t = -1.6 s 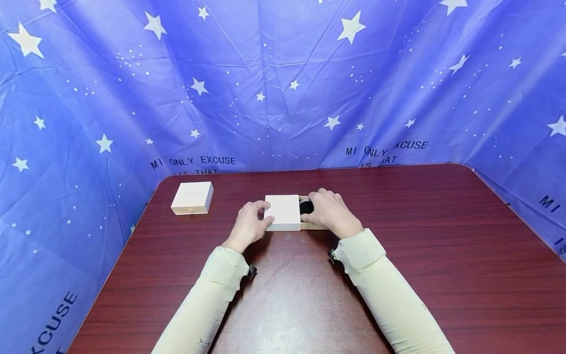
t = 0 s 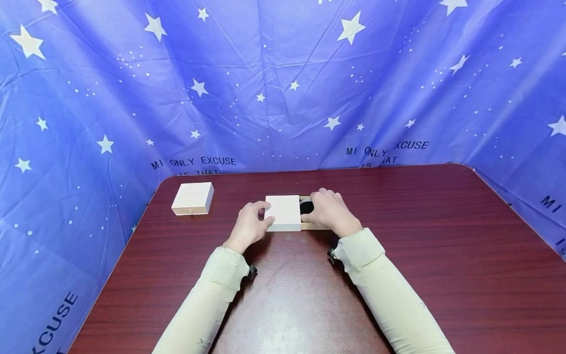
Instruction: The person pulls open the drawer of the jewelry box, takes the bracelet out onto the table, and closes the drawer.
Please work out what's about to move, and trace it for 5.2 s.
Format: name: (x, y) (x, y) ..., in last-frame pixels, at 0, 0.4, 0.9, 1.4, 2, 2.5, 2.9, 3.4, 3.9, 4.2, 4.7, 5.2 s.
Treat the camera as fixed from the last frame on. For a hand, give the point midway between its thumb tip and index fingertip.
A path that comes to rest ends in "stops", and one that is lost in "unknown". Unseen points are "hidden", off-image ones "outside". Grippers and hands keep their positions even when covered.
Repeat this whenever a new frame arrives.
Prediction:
pale translucent bangle bracelet: (310, 207) (310, 208) (310, 208) (311, 208) (313, 207) (314, 205) (316, 204) (318, 203) (319, 204) (320, 204) (324, 205) (330, 206)
right hand: (314, 212) (313, 212) (314, 211) (315, 212) (320, 211) (320, 206) (323, 205) (324, 205) (325, 206) (327, 208) (332, 209) (337, 207)

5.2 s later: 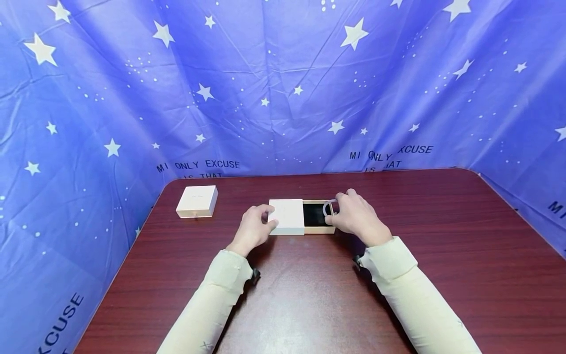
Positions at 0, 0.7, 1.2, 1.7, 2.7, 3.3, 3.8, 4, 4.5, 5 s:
pale translucent bangle bracelet: (333, 209) (341, 209) (344, 211) (346, 212) (348, 216) stops
right hand: (341, 211) (349, 212) (350, 213) (353, 216) (355, 219) (356, 220) (356, 222) (356, 222) (354, 220) (351, 212)

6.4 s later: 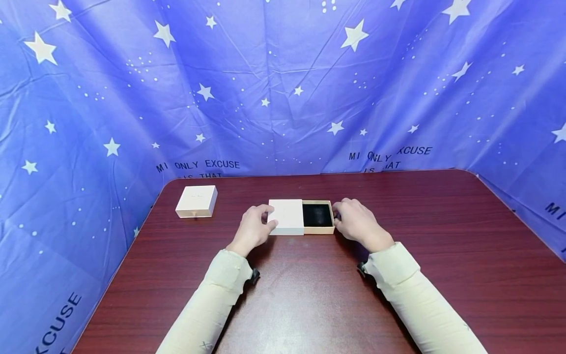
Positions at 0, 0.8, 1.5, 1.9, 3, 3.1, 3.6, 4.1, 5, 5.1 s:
right hand: (343, 218) (343, 219) (342, 218) (341, 218) (335, 218) (335, 218) (334, 219) (332, 220) stops

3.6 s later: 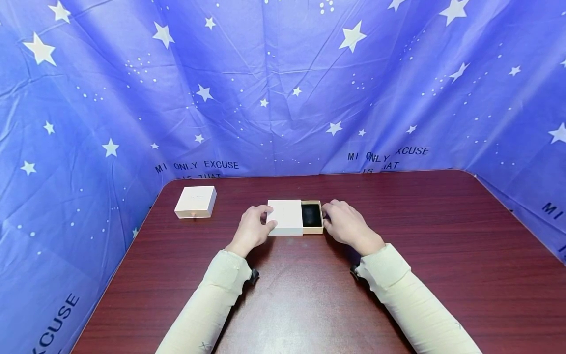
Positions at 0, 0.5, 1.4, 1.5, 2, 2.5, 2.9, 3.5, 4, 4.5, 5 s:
right hand: (333, 219) (331, 220) (328, 220) (328, 220) (327, 221) (325, 221) (324, 222) (323, 223) (322, 223) (319, 224) (316, 225)

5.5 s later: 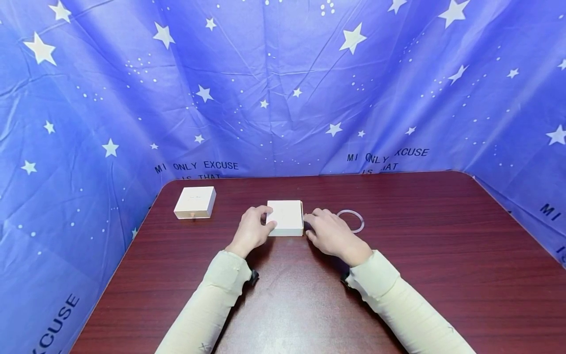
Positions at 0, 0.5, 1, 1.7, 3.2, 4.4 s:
left hand: (281, 217) (281, 217) (281, 216) (281, 217) (254, 220) (209, 209)
right hand: (312, 227) (310, 228) (310, 228) (312, 226) (281, 218) (239, 220)

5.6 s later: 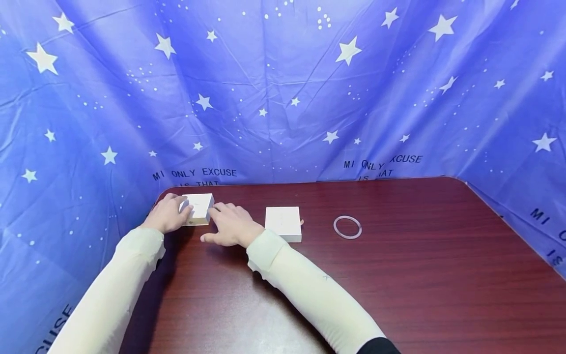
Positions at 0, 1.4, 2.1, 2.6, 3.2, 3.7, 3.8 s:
right hand: (212, 226) (202, 234) (202, 232) (203, 233) (204, 235) stops

